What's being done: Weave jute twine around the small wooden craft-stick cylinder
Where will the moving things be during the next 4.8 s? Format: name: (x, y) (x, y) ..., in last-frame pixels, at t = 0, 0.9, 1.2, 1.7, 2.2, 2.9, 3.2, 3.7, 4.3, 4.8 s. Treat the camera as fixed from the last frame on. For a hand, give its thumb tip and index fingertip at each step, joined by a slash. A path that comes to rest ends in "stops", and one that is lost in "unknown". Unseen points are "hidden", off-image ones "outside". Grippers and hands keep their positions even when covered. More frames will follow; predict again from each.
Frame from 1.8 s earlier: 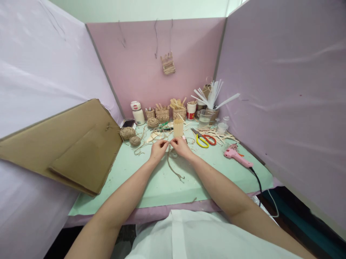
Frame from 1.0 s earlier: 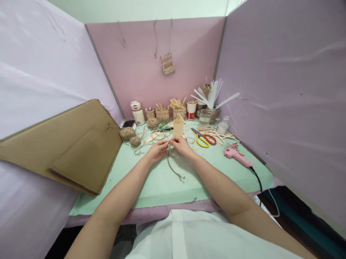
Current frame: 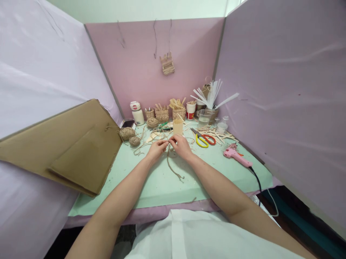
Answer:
thin jute twine strands: (168, 142) (171, 141) (170, 141) (170, 142) (171, 142) (165, 135) (167, 140) (170, 140) stops
left hand: (170, 142)/(169, 143) (171, 143)/(171, 144) (170, 142)/(170, 142) (168, 142)/(168, 142) (168, 143)/(167, 141) (157, 134)/(156, 134) (167, 140)/(167, 141) (169, 143)/(169, 143) (170, 145)/(172, 142) (170, 142)/(172, 143)
right hand: (170, 140)/(169, 142) (176, 133)/(175, 134) (174, 134)/(171, 136) (171, 139)/(170, 142) (175, 139)/(174, 141) (189, 126)/(192, 125) (169, 141)/(171, 138) (171, 138)/(170, 140) stops

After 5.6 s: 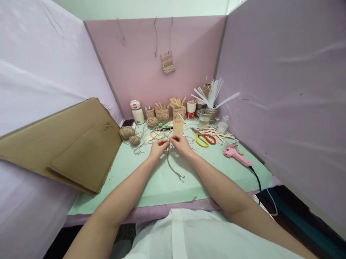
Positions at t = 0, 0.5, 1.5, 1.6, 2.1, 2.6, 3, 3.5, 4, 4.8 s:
thin jute twine strands: (170, 140) (168, 141) (171, 141) (171, 141) (168, 140) (168, 141) (171, 141) (176, 144) (172, 140) (169, 142)
left hand: (171, 142)/(170, 142) (169, 143)/(170, 143) (171, 142)/(170, 141) (171, 141)/(170, 141) (170, 141)/(169, 140) (168, 140)/(167, 141) (173, 145)/(170, 142) (177, 148)/(174, 145) (171, 142)/(170, 140) (171, 143)/(170, 144)
right hand: (171, 139)/(170, 140) (169, 140)/(168, 141) (172, 140)/(172, 138) (172, 140)/(172, 139) (169, 139)/(169, 140) (169, 139)/(168, 141) (171, 138)/(171, 142) (181, 132)/(181, 136) (175, 131)/(172, 134) (171, 140)/(171, 143)

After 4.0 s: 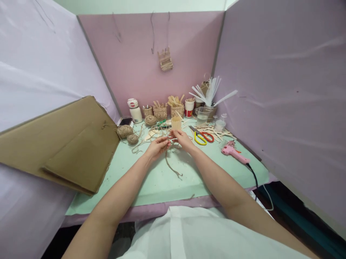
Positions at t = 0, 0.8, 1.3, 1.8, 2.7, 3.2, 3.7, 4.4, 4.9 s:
right hand: (173, 130)/(170, 132) (169, 138)/(169, 141) (176, 135)/(175, 137) (179, 134)/(178, 136) (173, 136)/(171, 134) (169, 137)/(169, 138) (170, 135)/(169, 138) (169, 138)/(168, 140) (169, 140)/(167, 141)

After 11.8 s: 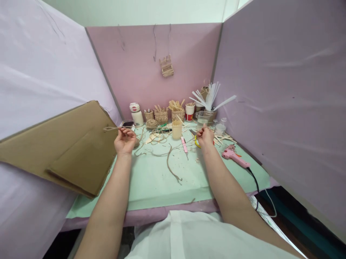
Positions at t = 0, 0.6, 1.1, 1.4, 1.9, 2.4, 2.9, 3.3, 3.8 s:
thin jute twine strands: (139, 133) (135, 137) (163, 141) (168, 142) stops
left hand: (120, 129)/(120, 128) (126, 130)/(126, 130) (162, 139)/(161, 139) (167, 143)/(167, 143) (167, 145)/(169, 144) (170, 146)/(171, 145) (166, 144)/(169, 143) stops
right hand: (203, 123)/(205, 127) (195, 127)/(197, 125) (179, 136)/(180, 133) (171, 143)/(168, 135) (170, 141)/(169, 142) stops

